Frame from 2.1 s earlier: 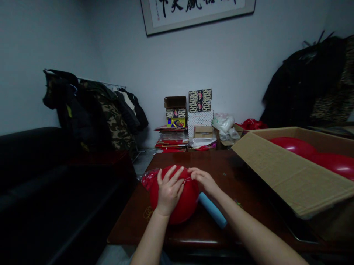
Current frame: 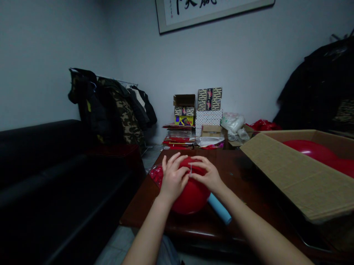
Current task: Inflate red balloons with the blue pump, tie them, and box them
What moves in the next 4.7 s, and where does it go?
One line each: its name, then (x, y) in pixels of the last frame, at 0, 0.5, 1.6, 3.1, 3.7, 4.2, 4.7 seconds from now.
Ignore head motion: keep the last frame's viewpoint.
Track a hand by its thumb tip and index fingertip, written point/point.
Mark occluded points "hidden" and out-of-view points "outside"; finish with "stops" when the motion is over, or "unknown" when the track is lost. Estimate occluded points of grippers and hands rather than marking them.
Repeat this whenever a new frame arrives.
large inflated red balloon: (188, 186) (198, 163) (193, 180) (191, 181) (196, 182) (188, 190) (189, 190)
right hand: (191, 175)/(190, 165) (191, 173)/(188, 166) (195, 174)/(191, 171) (194, 173)/(191, 173) stops

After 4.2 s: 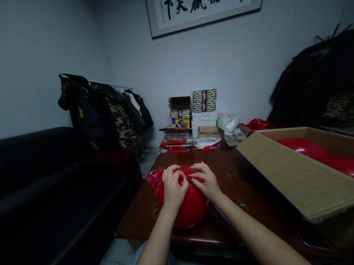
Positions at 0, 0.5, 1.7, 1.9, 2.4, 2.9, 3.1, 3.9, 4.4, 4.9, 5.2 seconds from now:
large inflated red balloon: (184, 197) (185, 197) (188, 191) (187, 190) (185, 198) (187, 184) (186, 180) (200, 149) (245, 140) (330, 125) outside
left hand: (184, 178)/(185, 179) (189, 181)/(189, 177) (185, 177)/(188, 178) (185, 178)/(188, 179) (186, 179)/(188, 181) (186, 180)/(189, 180) (187, 180)/(190, 180) (216, 182)/(219, 184) (257, 182)/(260, 183) (326, 176)/(324, 178) outside/(353, 177)
right hand: (192, 178)/(190, 177) (193, 180)/(190, 178) (192, 181)/(189, 177) (193, 179)/(190, 177) (195, 181)/(193, 181) (192, 181)/(188, 175) (194, 179)/(190, 176) (216, 175)/(215, 155) (260, 170)/(263, 151) (337, 163)/(348, 141) outside

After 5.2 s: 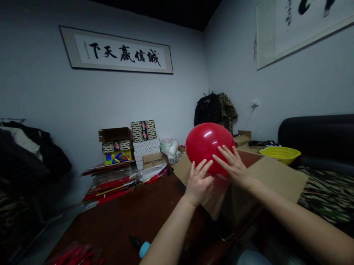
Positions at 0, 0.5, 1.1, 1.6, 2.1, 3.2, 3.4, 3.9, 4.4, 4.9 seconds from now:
large inflated red balloon: (210, 149) (217, 143) (220, 145) (222, 150) (226, 151) stops
left hand: (213, 182)/(214, 183) (224, 167)/(225, 168) (228, 160)/(229, 162) (228, 163)/(228, 161) (230, 163)/(227, 157) (216, 168)/(211, 159) (211, 173)/(206, 163) (185, 196)/(183, 181) (161, 227)/(158, 207) outside/(124, 251)
right hand: (218, 170)/(214, 157) (229, 159)/(226, 145) (232, 155)/(227, 143) (236, 157)/(227, 148) (239, 158)/(230, 150) (219, 162)/(213, 155) (213, 168)/(207, 160) (189, 192)/(181, 182) (163, 222)/(155, 210) outside/(121, 254)

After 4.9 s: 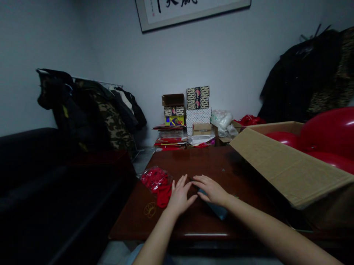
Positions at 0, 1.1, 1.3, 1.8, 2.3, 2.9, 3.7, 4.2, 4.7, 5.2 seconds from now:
small red balloon: (163, 200) (170, 197) (170, 198) (177, 185) (180, 194) (182, 190) (180, 179) (183, 178) (185, 178) (178, 172)
blue hand pump with black nozzle: (214, 206) (214, 206) (214, 206) hidden hidden (208, 197) (203, 201) (204, 201) (204, 202) (209, 216)
left hand: (195, 196)/(193, 183) (166, 198)/(169, 199) (166, 203)/(167, 194) (164, 198)/(164, 186) (184, 198)/(191, 200) (181, 187)/(181, 186) (178, 176)/(180, 176) (185, 180)/(186, 178) (188, 179)/(189, 180) (183, 173)/(183, 174)
right hand: (200, 195)/(192, 184) (177, 205)/(173, 196) (176, 206)/(175, 204) (179, 178)/(179, 178) (190, 196)/(188, 196) (203, 199)/(206, 192) (203, 205)/(203, 195) (203, 204)/(204, 196) (202, 203)/(205, 197) (209, 220)/(212, 209)

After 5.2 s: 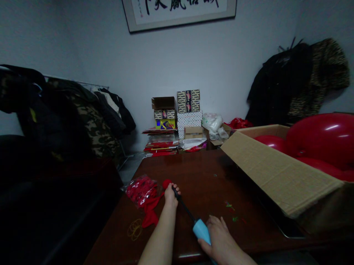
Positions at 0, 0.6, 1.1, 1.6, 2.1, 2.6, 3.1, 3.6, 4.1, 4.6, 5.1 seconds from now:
small red balloon: (167, 184) (177, 184) (176, 185) (176, 186) stops
blue hand pump with black nozzle: (201, 232) (197, 224) (205, 239) (199, 233) (196, 229) (211, 249) (195, 227) (202, 234) (210, 248) (194, 225) (202, 237)
left hand: (173, 183)/(173, 185) (183, 194)/(183, 196) unknown
right hand: (202, 240)/(205, 224) (191, 218)/(196, 209) (205, 247)/(209, 236) (196, 232)/(201, 222) (191, 230)/(199, 221) outside/(219, 252) (191, 225)/(198, 217) (203, 242)/(210, 232) (212, 260)/(217, 249) (190, 221)/(197, 213) (205, 249)/(210, 237)

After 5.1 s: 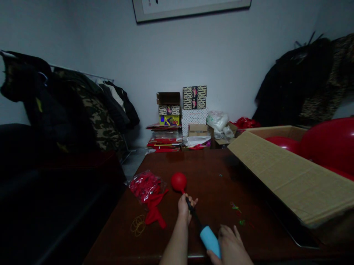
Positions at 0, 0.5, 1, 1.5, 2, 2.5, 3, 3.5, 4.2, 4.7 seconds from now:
blue hand pump with black nozzle: (209, 239) (215, 250) (200, 227) (218, 254) (213, 248) (200, 228) (219, 256) (218, 254) (203, 230) (223, 257)
right hand: (213, 252)/(217, 239) (223, 260)/(221, 254) (196, 223)/(201, 216) (231, 264)/outside (218, 262)/(218, 249) (197, 226)/(202, 217) (232, 264)/outside (228, 263)/(224, 263) (201, 232)/(205, 226) unknown

